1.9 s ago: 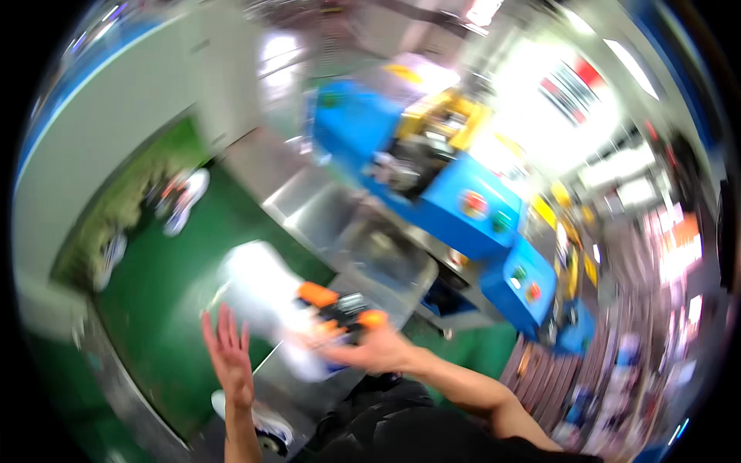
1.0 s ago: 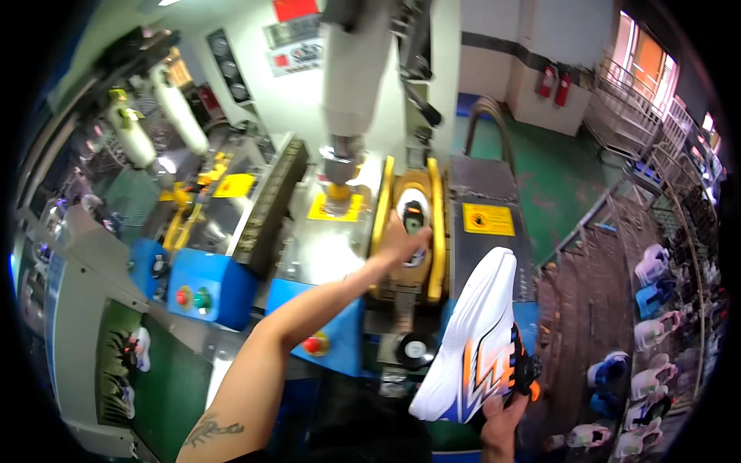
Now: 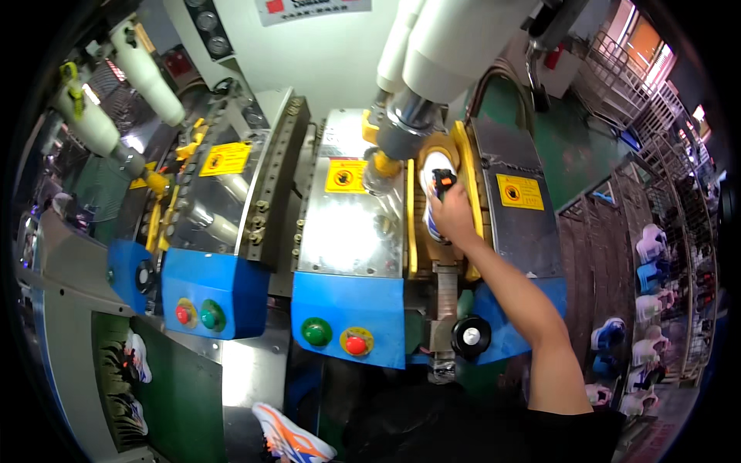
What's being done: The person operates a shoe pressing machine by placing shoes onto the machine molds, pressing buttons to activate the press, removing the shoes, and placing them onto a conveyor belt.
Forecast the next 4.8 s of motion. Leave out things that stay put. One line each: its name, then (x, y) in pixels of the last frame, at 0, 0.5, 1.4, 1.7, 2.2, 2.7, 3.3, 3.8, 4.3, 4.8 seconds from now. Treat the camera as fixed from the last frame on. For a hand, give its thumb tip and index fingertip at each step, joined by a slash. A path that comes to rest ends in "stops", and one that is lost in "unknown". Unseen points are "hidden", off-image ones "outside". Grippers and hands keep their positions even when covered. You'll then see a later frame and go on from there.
white sneaker with orange and blue trim: (439, 191) (457, 198) (423, 267) hidden hidden hidden hidden hidden hidden hidden
white sneaker with orange and blue trim: (289, 438) (303, 402) (233, 461) (243, 426) (213, 450) hidden hidden hidden hidden hidden
white sneaker with orange and blue trim: outside outside outside outside (200, 462) hidden outside hidden hidden hidden
white sneaker with orange and blue trim: (135, 357) (135, 357) (135, 357) (135, 357) (135, 357) (135, 357) (135, 357) (135, 357) (120, 317) (168, 451)
left hand: (282, 460)/(286, 452) (290, 420)/(291, 406) outside/(230, 462) outside (212, 456)/(205, 448) outside outside (163, 437)/(158, 432) (168, 457)/(163, 455) (139, 450)/(157, 444)
right hand: (430, 194)/(454, 187) (460, 209)/(475, 194) (285, 462)/(277, 453) (281, 452)/(272, 419) outside/(217, 449) unknown

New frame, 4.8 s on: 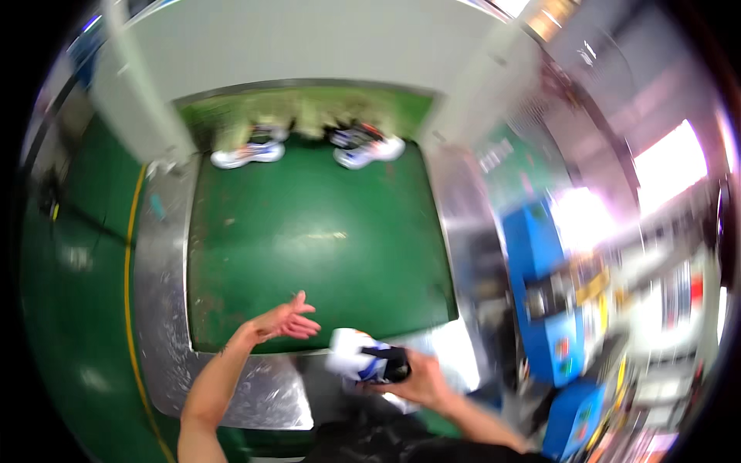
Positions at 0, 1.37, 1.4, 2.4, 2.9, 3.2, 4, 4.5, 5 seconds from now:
white sneaker with orange and blue trim: (368, 360) (569, 321) (569, 314) (560, 251) stops
white sneaker with orange and blue trim: hidden (576, 249) (574, 245) (469, 291) (478, 377) (339, 407) (262, 378) stops
white sneaker with orange and blue trim: (248, 150) (248, 150) (248, 150) (248, 150) (248, 150) (248, 150) (212, 186) (327, 367) (459, 390)
left hand: (301, 295)/(312, 309) (570, 236)/(565, 231) (569, 232)/(564, 227) (435, 304)/(428, 289) (444, 395)/(438, 379) (323, 414)/(306, 404) (220, 312)/(205, 301) (219, 306)/(202, 298) (456, 404)/(447, 356)
right hand: (373, 384)/(382, 349) (573, 333)/(570, 330) (575, 325)/(571, 324) (539, 313)/(561, 289) (502, 406)/(510, 392) (471, 411)/(475, 393) (222, 187)/(220, 165) (334, 378)/(338, 351) (445, 455)/(468, 411)

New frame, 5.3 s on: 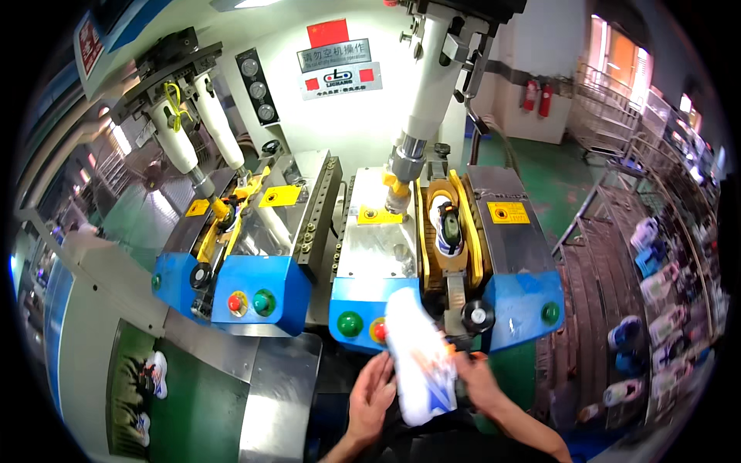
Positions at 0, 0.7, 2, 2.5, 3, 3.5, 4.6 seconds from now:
white sneaker with orange and blue trim: (446, 225) (452, 217) (329, 388) (335, 396) (336, 398) (323, 407) (242, 453)
white sneaker with orange and blue trim: (421, 357) (567, 314) (453, 223) (453, 216) (457, 214) (452, 217) hidden
left hand: (392, 383)/(376, 351) (459, 200)/(443, 193) (308, 396)/(307, 392) (314, 402)/(312, 401) (317, 399)/(317, 398) (303, 411)/(305, 410) outside
right hand: (453, 357)/(443, 352) (599, 337)/(594, 332) (457, 202)/(464, 199) (456, 218)/(465, 201) (457, 216)/(472, 199) (329, 315)/(324, 295) (262, 462)/(263, 446)

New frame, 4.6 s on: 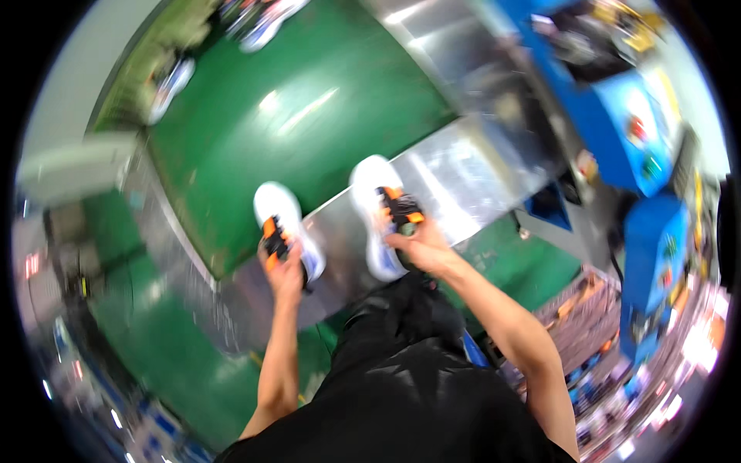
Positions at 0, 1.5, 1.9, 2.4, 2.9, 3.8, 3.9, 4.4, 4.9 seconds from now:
white sneaker with orange and blue trim: (386, 216) outside hidden hidden hidden hidden hidden hidden hidden
white sneaker with orange and blue trim: hidden hidden hidden hidden hidden (619, 20) (630, 27) outside (474, 116)
white sneaker with orange and blue trim: (272, 23) (272, 23) (272, 23) (257, 71) (233, 242) (654, 162) (648, 162) (622, 31) (619, 32)
left hand: (298, 245)/(276, 233) (406, 393)/(430, 392) (221, 193)/(207, 189) (208, 229)/(196, 222) (218, 237)/(257, 210) (592, 26)/(578, 1) (606, 31)/(592, 12) (352, 18)/(342, 13) (417, 175)/(400, 157)
right hand: (389, 240)/(397, 207) (429, 409)/(434, 407) (268, 123)/(257, 70) (264, 77)/(263, 55) (271, 296)/(204, 259) (634, 236)/(642, 204) (633, 217)/(632, 197) (628, 30)/(625, 38) (607, 20)/(613, 43)

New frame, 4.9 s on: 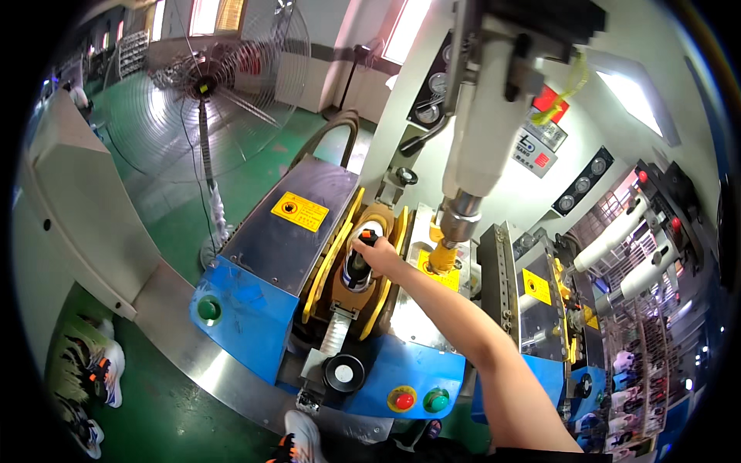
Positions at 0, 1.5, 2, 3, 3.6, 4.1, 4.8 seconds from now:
white sneaker with orange and blue trim: (299, 442) outside stops
white sneaker with orange and blue trim: hidden hidden hidden (609, 393) (569, 359) (612, 436) outside
white sneaker with orange and blue trim: (364, 255) hidden hidden (595, 348) hidden hidden hidden
white sneaker with orange and blue trim: hidden hidden hidden outside (591, 456) (594, 385) (568, 353)
left hand: outside/(280, 460) outside unknown
right hand: (352, 242)/(370, 247) outside unknown

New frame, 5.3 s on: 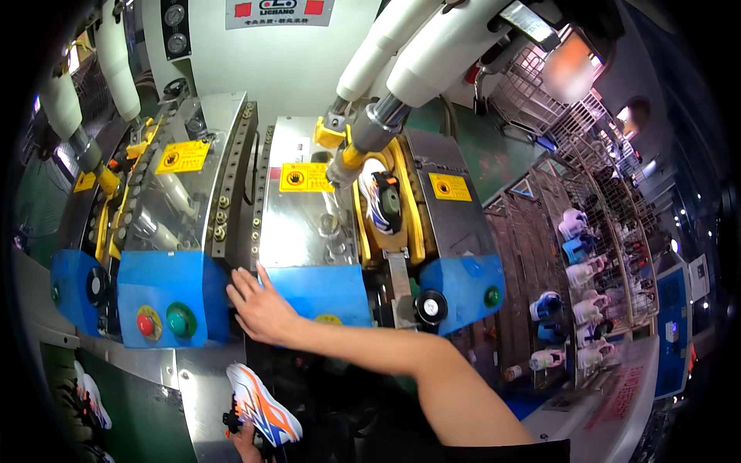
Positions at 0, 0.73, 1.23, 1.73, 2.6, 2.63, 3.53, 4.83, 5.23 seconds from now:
white sneaker with orange and blue trim: (262, 407) outside outside hidden hidden hidden hidden hidden hidden
white sneaker with orange and blue trim: (122, 198) (122, 198) (122, 198) (122, 198) (122, 198) (122, 198) (122, 198) (122, 198) (126, 226)
white sneaker with orange and blue trim: (93, 399) (93, 399) (93, 399) (93, 399) (93, 399) (93, 399) (68, 370) (182, 422) (160, 404)
left hand: (248, 418)/(246, 413) outside outside unknown
right hand: (245, 319)/(237, 290) outside outside unknown

